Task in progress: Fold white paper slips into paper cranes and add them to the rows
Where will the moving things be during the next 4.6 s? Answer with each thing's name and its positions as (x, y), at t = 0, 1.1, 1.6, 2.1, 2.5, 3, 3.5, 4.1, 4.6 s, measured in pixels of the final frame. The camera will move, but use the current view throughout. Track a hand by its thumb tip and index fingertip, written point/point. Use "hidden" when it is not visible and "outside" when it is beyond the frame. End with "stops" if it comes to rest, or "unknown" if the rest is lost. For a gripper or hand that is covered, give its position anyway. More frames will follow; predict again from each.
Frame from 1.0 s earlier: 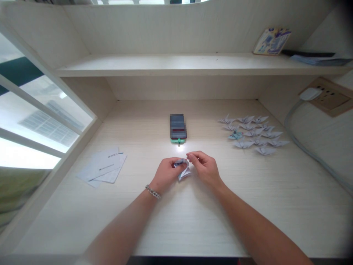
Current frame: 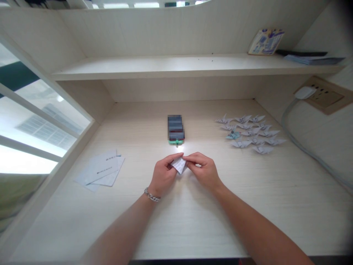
left hand: (180, 166)/(183, 155) (184, 167)/(185, 156) (181, 166)/(185, 159) (181, 160)/(183, 162) (183, 162)/(185, 164) (181, 162)/(183, 167) (181, 163)/(182, 158) (181, 163)/(181, 157) (181, 164)/(184, 158)

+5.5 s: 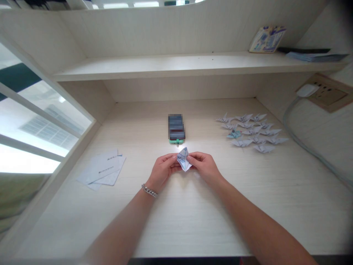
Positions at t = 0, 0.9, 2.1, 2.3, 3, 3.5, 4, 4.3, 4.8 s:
folded white paper slip: (184, 160) (184, 167) (182, 167) (181, 165) (187, 165) stops
left hand: (178, 156)/(184, 156) (181, 161)/(184, 160) (182, 164)/(183, 166) (181, 160)/(181, 159) (180, 162)/(184, 157) (181, 162)/(184, 158) (182, 163)/(185, 161) (183, 164)/(185, 163) (182, 162)/(182, 163)

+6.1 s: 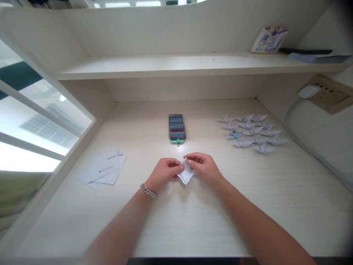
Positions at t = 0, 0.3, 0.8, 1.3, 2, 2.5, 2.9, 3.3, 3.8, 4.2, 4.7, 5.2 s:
folded white paper slip: (186, 173) (185, 178) (186, 178) (186, 178) (184, 168) (185, 163) (184, 161) (185, 161) (183, 167) (182, 170) (183, 166) (185, 160)
left hand: (185, 168)/(185, 170) (185, 173)/(184, 175) (185, 173)/(184, 175) (186, 172)/(185, 175) (184, 164)/(184, 165) (187, 166)/(184, 157) (189, 173)/(185, 157) (190, 175)/(188, 159) (180, 162)/(181, 160) (179, 163)/(182, 162) (183, 163)/(180, 156) (188, 169)/(186, 165)
right hand: (187, 162)/(184, 158) (187, 166)/(186, 161) (191, 156)/(189, 154) (188, 161)/(187, 156) (184, 164)/(182, 159) (186, 162)/(185, 158) (187, 160)/(187, 156) (187, 159)/(187, 156) (187, 163)/(184, 159) (186, 164)/(184, 161) (184, 164)/(188, 163) (188, 159)/(192, 160)

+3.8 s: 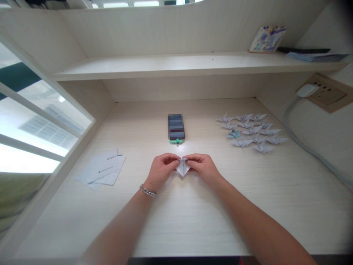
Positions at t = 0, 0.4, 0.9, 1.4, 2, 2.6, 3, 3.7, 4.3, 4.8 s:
folded white paper slip: (183, 167) (181, 169) (182, 166) (184, 159) (185, 163) (185, 168) (191, 157) (186, 166) (184, 160) (182, 158)
left hand: (180, 162)/(181, 160) (178, 163)/(181, 162) (182, 162)/(179, 156) (187, 169)/(186, 165) (185, 169)/(181, 172) (184, 164)/(184, 168) (179, 160)/(179, 165) (181, 163)/(180, 169) (182, 163)/(181, 163) (180, 159)/(180, 154)
right hand: (186, 163)/(183, 159) (185, 164)/(183, 161) (184, 164)/(188, 163) (187, 159)/(191, 159) (184, 163)/(184, 158) (185, 162)/(183, 164) (194, 152)/(193, 155) (186, 158)/(185, 166) (185, 160)/(184, 162) (187, 162)/(181, 159)

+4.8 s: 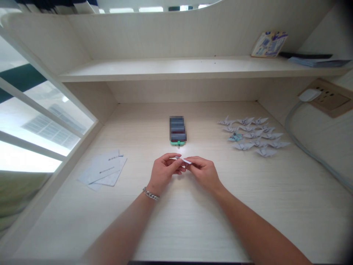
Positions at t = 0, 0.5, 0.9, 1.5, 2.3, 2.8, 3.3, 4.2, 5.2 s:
folded white paper slip: (183, 160) (183, 161) (184, 161) (184, 160) (183, 158) (184, 160) (180, 167) (179, 167) (179, 164)
right hand: (188, 164)/(182, 161) (187, 166)/(181, 162) (189, 163)/(184, 159) (192, 163)/(184, 158) (193, 159)/(188, 152) (191, 158)/(188, 153) (190, 161)/(186, 159) stops

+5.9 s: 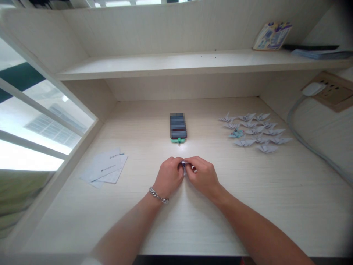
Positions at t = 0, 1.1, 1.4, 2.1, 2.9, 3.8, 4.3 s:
left hand: (180, 166)/(186, 163) (184, 163)/(185, 165) (184, 158)/(188, 164) (182, 162)/(185, 160) (179, 167)/(185, 162) (178, 165)/(184, 160) (181, 165)/(186, 160)

